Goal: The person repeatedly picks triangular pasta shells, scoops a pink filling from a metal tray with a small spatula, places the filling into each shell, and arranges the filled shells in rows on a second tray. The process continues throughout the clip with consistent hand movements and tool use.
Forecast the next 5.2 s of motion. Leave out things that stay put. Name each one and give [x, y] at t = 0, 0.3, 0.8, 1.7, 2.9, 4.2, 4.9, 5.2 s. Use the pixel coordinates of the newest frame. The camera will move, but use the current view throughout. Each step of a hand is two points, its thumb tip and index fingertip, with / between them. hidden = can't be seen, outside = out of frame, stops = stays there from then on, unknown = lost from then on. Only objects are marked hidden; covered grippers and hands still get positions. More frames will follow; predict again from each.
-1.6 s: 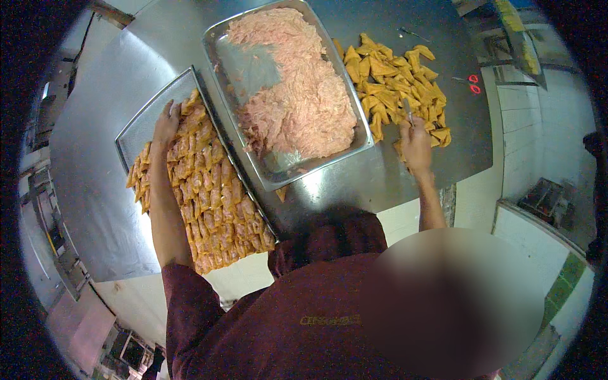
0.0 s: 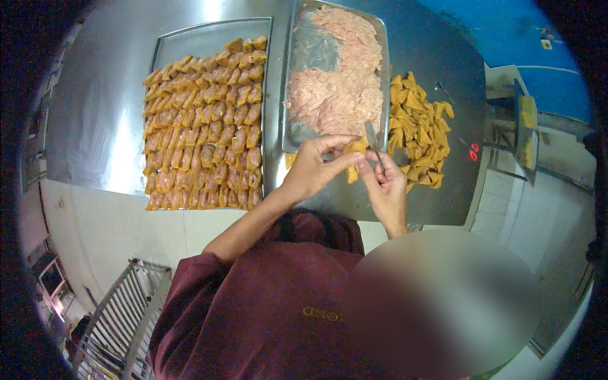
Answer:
small metal spatula: [372, 141] [350, 133] [327, 112] [306, 129] [305, 139] [297, 163] [321, 149] [326, 158]
yellow triangular shell: [355, 157] [335, 151] [272, 140] [265, 147] [294, 139] [288, 148] [298, 152] [303, 159]
left hand: [356, 157]/[356, 141] [333, 150]/[331, 134] [270, 138]/[270, 126] [262, 142]/[268, 135] [287, 133]/[300, 126] [247, 114]/[294, 131] [266, 107]/[312, 129] [292, 110]/[323, 143]
right hand: [361, 163]/[363, 157] [349, 152]/[351, 149] [335, 115]/[331, 109] [312, 129]/[309, 131] [325, 153]/[313, 139] [340, 182]/[310, 165] [359, 172]/[332, 153] [365, 178]/[336, 159]

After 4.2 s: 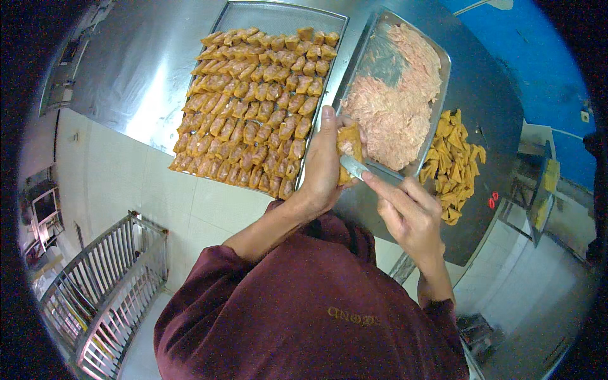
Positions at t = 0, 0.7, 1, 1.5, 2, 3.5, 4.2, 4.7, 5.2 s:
small metal spatula: [356, 169] [382, 163] [385, 172] [387, 151] [401, 167] [438, 178] [437, 176] [437, 176] [429, 174]
yellow triangular shell: [349, 152] [359, 158] [360, 167] [360, 160] [288, 23] hidden [300, 40] stops
left hand: [322, 106]/[359, 138] [343, 106]/[378, 141] [365, 117]/[383, 157] [365, 116]/[377, 148] [287, 24]/[285, 28] [301, 23]/[302, 15] [226, 177]/[214, 183] [264, 171]/[260, 171] [261, 161]/[249, 160]
right hand: [389, 198]/[371, 175] [408, 194]/[394, 171] [412, 201]/[397, 177] [410, 186]/[399, 161] [414, 189]/[412, 171] [432, 184]/[433, 186] [425, 186]/[419, 190] [431, 175]/[427, 168] [415, 153]/[410, 146]

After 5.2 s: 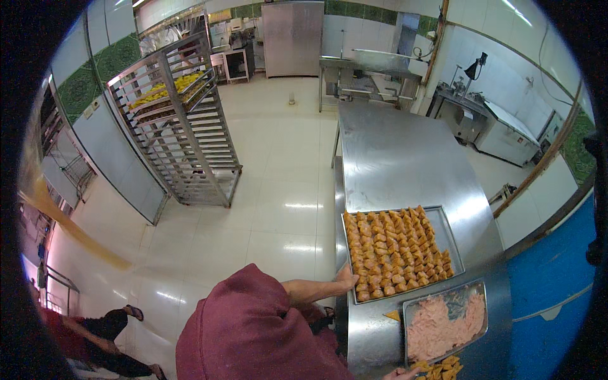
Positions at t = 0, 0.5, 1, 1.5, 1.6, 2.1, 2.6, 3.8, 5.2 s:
small metal spatula: [420, 376] [426, 359] [431, 338] [436, 328] [434, 326] [423, 323] hidden [433, 309] [449, 321]
yellow triangular shell: hidden hidden [421, 326] [425, 324] [422, 323] [415, 316] [407, 300] [415, 296] [436, 305]
left hand: [358, 276]/[353, 268] [342, 269]/[338, 264] [406, 306]/[409, 303] [427, 325]/[431, 326] [423, 323]/[427, 324] [417, 315]/[416, 318] [410, 300]/[414, 302] [418, 297]/[420, 297] [445, 285]/[441, 304]
right hand: [423, 361]/[420, 360] [428, 369]/[428, 369] [415, 335]/[417, 337] [424, 329]/[427, 329] [423, 328]/[425, 329] [423, 323]/[421, 323] [440, 328]/[440, 326] [434, 316]/[433, 312] [443, 340]/[451, 328]

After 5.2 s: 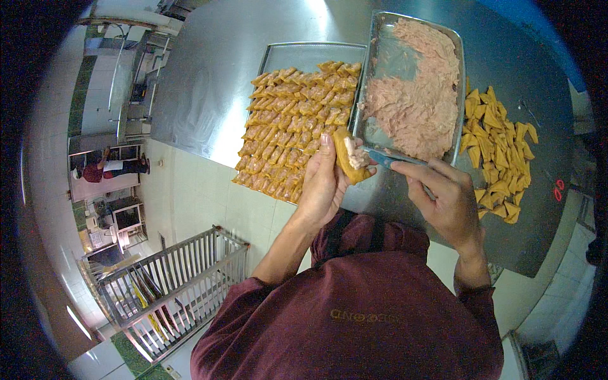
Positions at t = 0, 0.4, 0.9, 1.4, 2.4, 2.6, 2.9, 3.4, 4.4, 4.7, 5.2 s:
small metal spatula: [384, 159] [366, 170] [376, 179] [377, 183] [370, 185] [384, 176] [373, 181] [376, 192] [348, 199] [322, 198] [338, 169]
yellow triangular shell: [351, 157] [359, 162] [365, 176] [362, 187] [361, 191] [350, 183] [365, 185] [368, 196] [293, 221] [265, 200] [261, 183]
left hand: [322, 135]/[357, 141] [334, 130]/[370, 150] [353, 138]/[382, 168] [358, 143]/[382, 173] [356, 140]/[384, 178] [343, 133]/[378, 170] [355, 136]/[383, 171] [349, 146]/[376, 167] [318, 159]/[354, 186] [307, 151]/[337, 180] [311, 142]/[337, 173]
right hand: [411, 181]/[396, 164] [394, 194]/[376, 174] [405, 197]/[384, 183] [407, 200]/[388, 184] [409, 200]/[388, 186] [416, 195]/[398, 178] [406, 198]/[385, 185] [408, 213]/[393, 197] [378, 229]/[356, 211] [350, 230]/[326, 205] [360, 207]/[338, 178]

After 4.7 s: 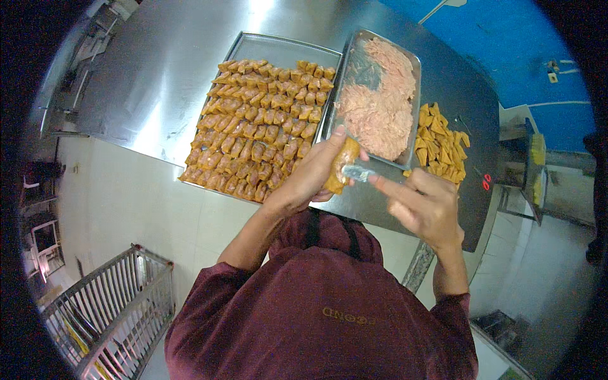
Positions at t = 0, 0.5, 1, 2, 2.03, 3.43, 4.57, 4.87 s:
small metal spatula: [361, 175] [366, 150] [377, 133] [421, 154] [421, 154] [430, 159] [394, 122] [393, 119]
yellow triangular shell: [343, 165] [340, 157] [370, 119] [279, 63] [279, 63] [293, 61] stops
yellow triangular shell: hidden hidden hidden hidden hidden [407, 163] [336, 143] [333, 144]
left hand: [342, 129]/[362, 161] [342, 122]/[359, 155] [355, 91]/[371, 111] [282, 64]/[279, 63] [281, 64]/[278, 64] [412, 165]/[409, 156] [338, 140]/[341, 135] [334, 141]/[337, 137]
right hand: [386, 204]/[374, 179] [386, 185]/[376, 156] [396, 164]/[389, 140] [429, 171]/[428, 159] [429, 172]/[428, 159] [414, 167]/[411, 167] [398, 124]/[394, 122] [399, 119]/[395, 119]

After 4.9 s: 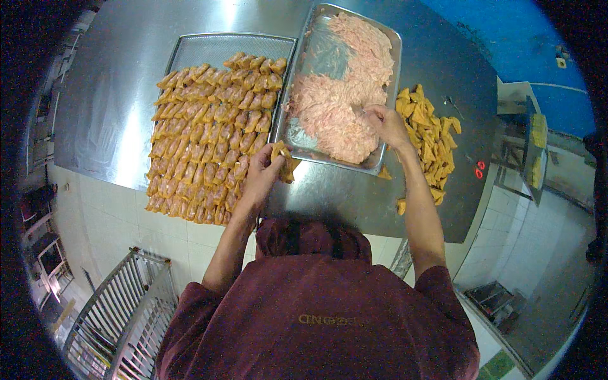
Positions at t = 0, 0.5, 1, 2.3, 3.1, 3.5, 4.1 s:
small metal spatula: [362, 111] [346, 110] [333, 120] [314, 186] [322, 175] [318, 176] [307, 178]
yellow triangular shell: [283, 161] [276, 160] [280, 156] [308, 189] [302, 186] [298, 175] [283, 153]
left hand: [282, 158]/[288, 150] [272, 154]/[277, 148] [277, 153]/[282, 144] [295, 150]/[321, 190] [278, 146]/[311, 189] [262, 144]/[310, 159] [245, 133]/[290, 142]
right hand: [369, 112]/[366, 111] [353, 111]/[350, 108] [339, 120]/[334, 120] [357, 209]/[329, 191] [359, 201]/[333, 181] [354, 203]/[329, 183] [341, 201]/[317, 183]

